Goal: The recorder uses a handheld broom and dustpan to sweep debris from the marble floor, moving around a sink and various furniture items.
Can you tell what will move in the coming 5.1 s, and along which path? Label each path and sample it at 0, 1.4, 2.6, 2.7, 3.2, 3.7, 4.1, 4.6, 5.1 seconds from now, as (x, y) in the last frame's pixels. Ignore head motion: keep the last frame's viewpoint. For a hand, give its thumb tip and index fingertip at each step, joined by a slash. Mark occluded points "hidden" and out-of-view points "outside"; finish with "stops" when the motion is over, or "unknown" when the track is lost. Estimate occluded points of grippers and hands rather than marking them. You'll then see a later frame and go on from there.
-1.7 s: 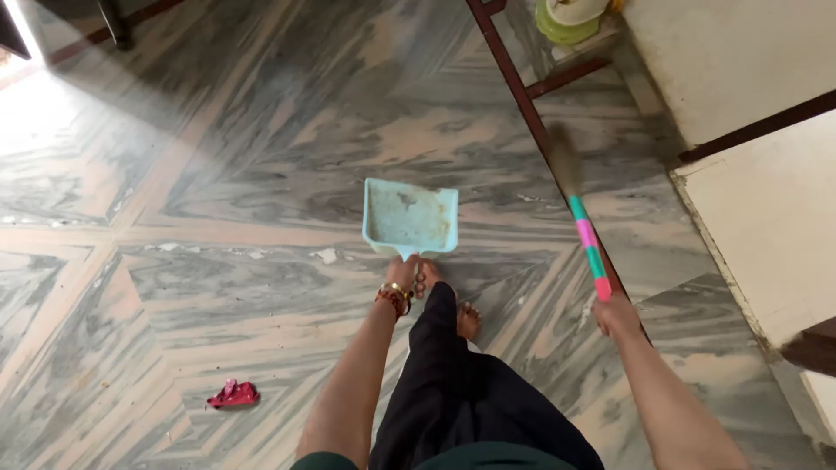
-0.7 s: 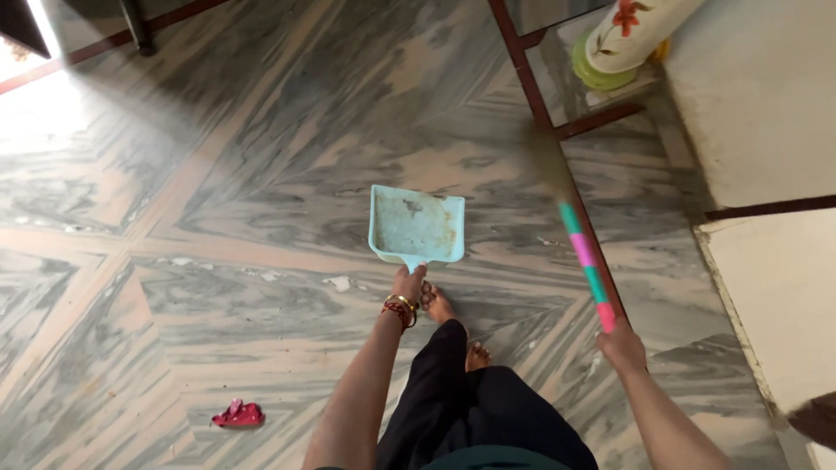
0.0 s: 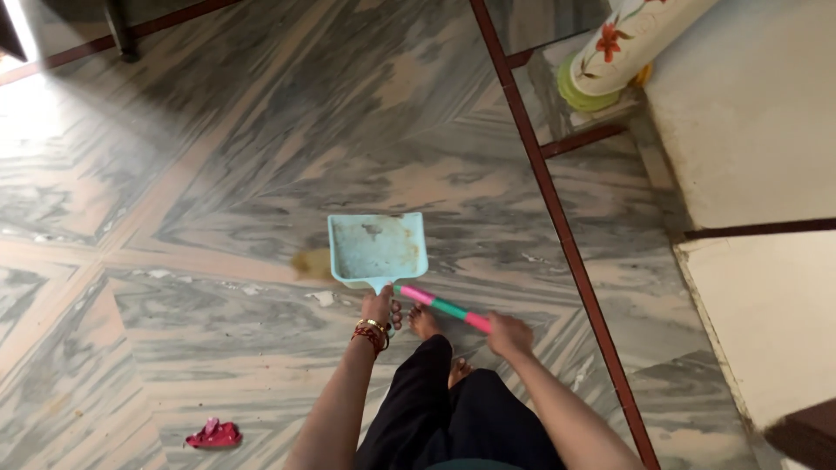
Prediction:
light blue dustpan: (378, 248) (484, 207) (560, 179) (568, 181) (578, 178) (593, 181) (589, 181) (570, 176) (560, 176)
broom with pink and green handle: (404, 290) (678, 189) (696, 216) (694, 210) (720, 249) (706, 276) (714, 209) (736, 185) (668, 193)
left hand: (391, 284)/(392, 295) (478, 238)/(476, 249) (553, 210)/(547, 221) (560, 212)/(555, 224) (569, 211)/(561, 221) (581, 213)/(574, 222) (578, 214)/(570, 223) (563, 211)/(556, 220) (553, 211)/(548, 221)
right hand: (492, 335)/(485, 321) (650, 296)/(665, 301) (695, 298)/(690, 302) (706, 308)/(703, 306) (703, 344)/(704, 347) (718, 375)/(718, 373) (736, 321)/(742, 313) (748, 284)/(756, 274) (691, 291)/(690, 285)

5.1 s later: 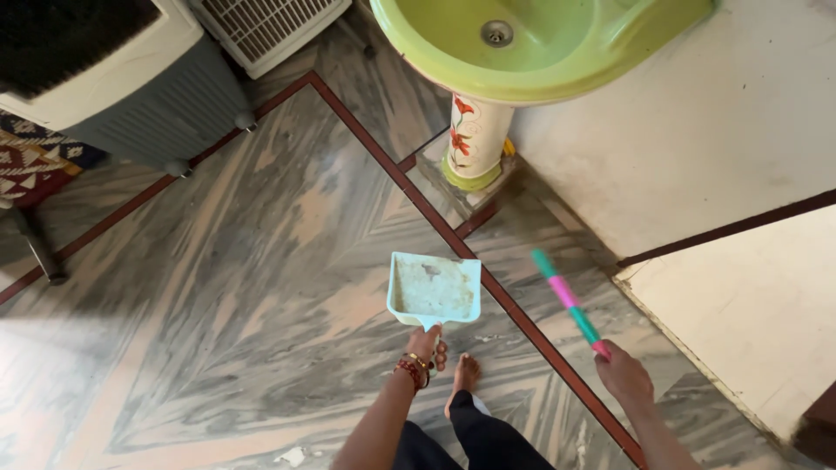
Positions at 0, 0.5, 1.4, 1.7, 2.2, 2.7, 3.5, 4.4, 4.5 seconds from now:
light blue dustpan: (434, 289) (418, 300) (448, 291) (438, 290) (448, 284) (453, 282) stops
broom with pink and green handle: (543, 264) (485, 252) (583, 186) (576, 239) (574, 246) (601, 299) (556, 271) (535, 287) (518, 292)
left hand: (439, 324)/(439, 334) (426, 335)/(427, 344) (450, 328)/(451, 337) (442, 327)/(442, 337) (451, 318)/(451, 328) (457, 319)/(457, 329) (455, 320)/(455, 331) stops
right hand: (599, 355)/(599, 346) (565, 322)/(565, 315) (639, 325)/(652, 304) (630, 312)/(632, 301) (623, 326)/(623, 320) (622, 384)/(616, 388) (627, 366)/(657, 350) (598, 376)/(604, 367) (612, 389)/(614, 382)

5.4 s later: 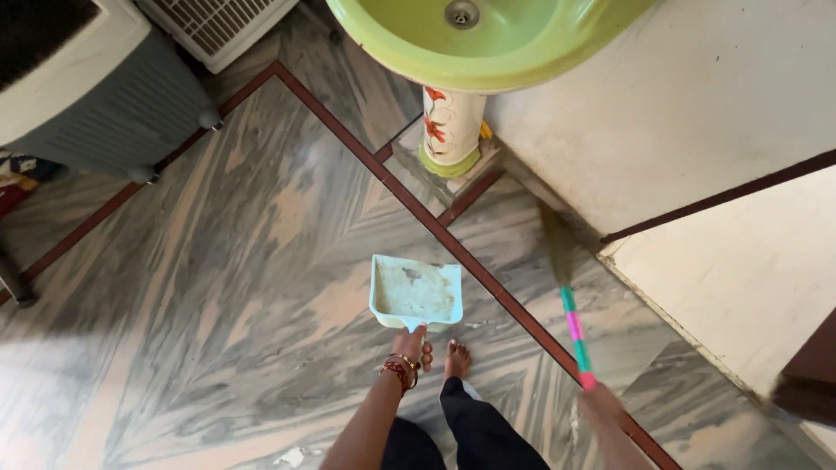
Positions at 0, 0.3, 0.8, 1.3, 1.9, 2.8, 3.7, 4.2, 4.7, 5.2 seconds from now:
light blue dustpan: (417, 291) (407, 296) (371, 327) (348, 359) (334, 378) (283, 397) (288, 376) (288, 349) (293, 306) (272, 319)
broom with pink and green handle: (567, 299) (464, 302) (502, 278) (408, 370) (452, 341) (422, 293) (391, 251) (293, 298) (386, 210) (304, 282)
left hand: (424, 324)/(425, 333) (417, 332)/(417, 339) (385, 360)/(386, 367) (363, 393)/(365, 399) (351, 409)/(354, 418) (313, 417)/(319, 419) (322, 391)/(326, 396) (321, 352)/(329, 353) (325, 320)/(329, 328) (305, 330)/(311, 338)
right hand: (586, 393)/(589, 395) (515, 377)/(518, 372) (537, 364)/(548, 354) (428, 400)/(436, 384) (487, 410)/(492, 403) (457, 344)/(464, 342) (427, 302)/(436, 287) (364, 314)/(369, 298) (433, 258)/(441, 246) (363, 283)/(361, 272)

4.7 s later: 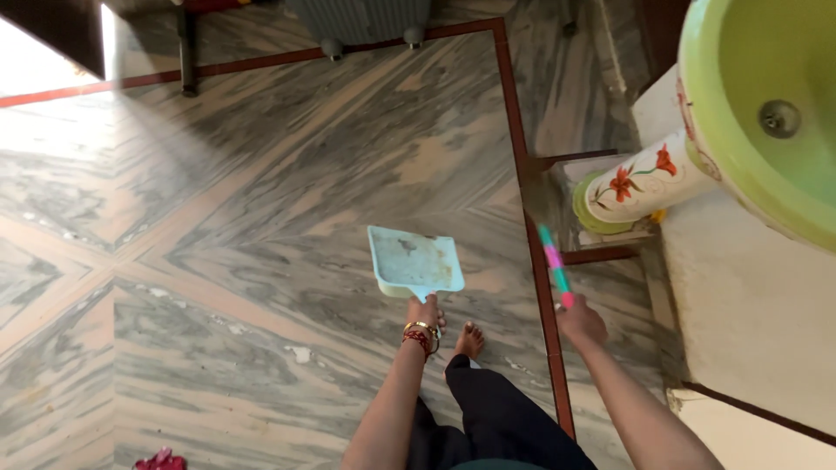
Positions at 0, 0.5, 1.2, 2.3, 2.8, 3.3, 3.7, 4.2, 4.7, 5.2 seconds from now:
light blue dustpan: (415, 261) (395, 261) (415, 218) (410, 196) (402, 159) (378, 156) (384, 148) (398, 144) (442, 93) (452, 85)
broom with pink and green handle: (546, 236) (439, 250) (508, 214) (467, 202) (521, 167) (410, 198) (503, 137) (509, 133) (576, 108) (621, 128)
left hand: (434, 292)/(431, 300) (415, 290)/(414, 299) (432, 249)/(427, 260) (428, 225)/(424, 236) (418, 188)/(414, 196) (394, 183)/(391, 192) (400, 177)/(398, 185) (413, 171)/(409, 180) (453, 123)/(453, 131) (464, 114)/(463, 122)
right hand: (559, 308)/(571, 302) (488, 287)/(492, 276) (525, 270)/(533, 271) (508, 259)/(513, 257) (547, 250)/(555, 236) (471, 238)/(474, 232) (505, 224)/(504, 226) (518, 202)/(523, 208) (565, 153)/(558, 159) (576, 167)/(568, 170)

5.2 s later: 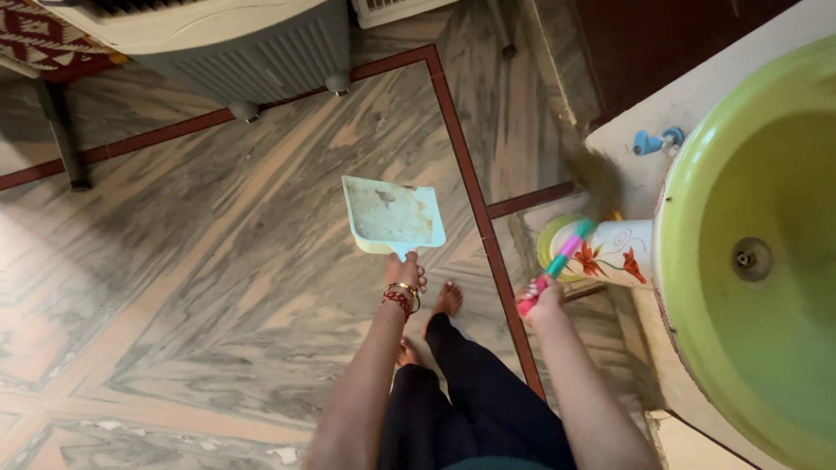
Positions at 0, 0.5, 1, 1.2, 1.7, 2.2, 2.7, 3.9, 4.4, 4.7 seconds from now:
light blue dustpan: (393, 215) (390, 218) (394, 223) (391, 222) (408, 208) (397, 207) (388, 191) (365, 203) (367, 220) (370, 210)
broom with pink and green handle: (584, 228) (548, 228) (553, 224) (520, 230) (523, 203) (548, 240) (517, 221) (456, 244) (396, 304) (420, 262)
left hand: (413, 250)/(413, 256) (411, 253)/(408, 259) (416, 256)/(412, 264) (414, 256)/(410, 262) (427, 242)/(424, 250) (417, 239)/(413, 247) (399, 233)/(395, 237) (370, 241)/(370, 247) (374, 254)/(372, 262) (376, 245)/(376, 251)
right hand: (542, 270)/(535, 279) (517, 250)/(516, 261) (503, 244)/(493, 252) (508, 264)/(505, 275) (490, 244)/(479, 253) (490, 264)/(481, 272) (487, 247)/(481, 256) (504, 358)/(514, 337) (450, 376)/(454, 372) (481, 364)/(487, 352)

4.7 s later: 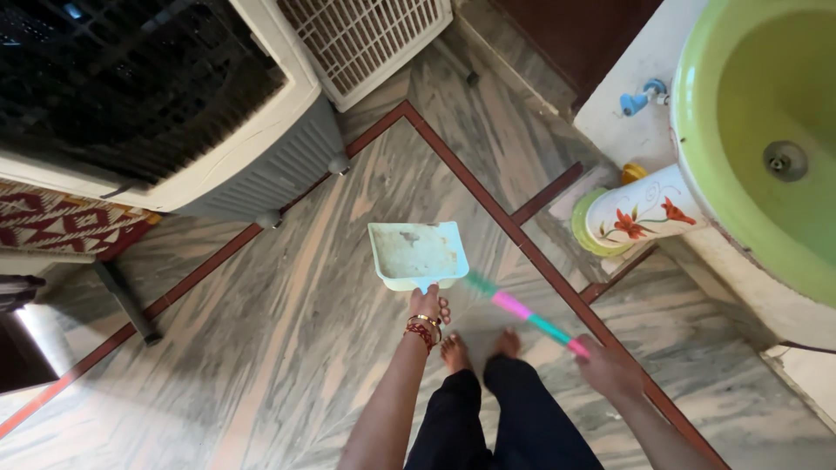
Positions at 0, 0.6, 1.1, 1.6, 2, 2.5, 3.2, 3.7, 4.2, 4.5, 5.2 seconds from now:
light blue dustpan: (418, 255) (437, 217) (460, 193) (453, 163) (443, 110) (424, 72) (407, 73) (400, 80) (426, 71) (413, 69) (410, 66)
broom with pink and green handle: (479, 283) (518, 231) (561, 159) (509, 180) (534, 56) (515, 36) (501, 18) (507, 52) (486, 63) (485, 14) (480, 114)
left hand: (435, 283)/(437, 288) (452, 247)/(451, 253) (475, 220)/(473, 227) (470, 190)/(471, 196) (458, 138)/(460, 145) (437, 100)/(439, 107) (422, 99)/(421, 109) (415, 104)/(417, 112) (442, 93)/(443, 102) (432, 90)/(433, 98) (431, 84)/(434, 90)
right hand: (578, 356)/(578, 343) (585, 285)/(587, 280) (582, 234)/(589, 232) (564, 222)/(565, 212) (553, 141)/(561, 137) (561, 117)/(571, 105) (543, 94)/(552, 83) (541, 92)/(547, 96) (577, 84)/(572, 81) (547, 59)/(547, 53) (535, 128)/(540, 140)

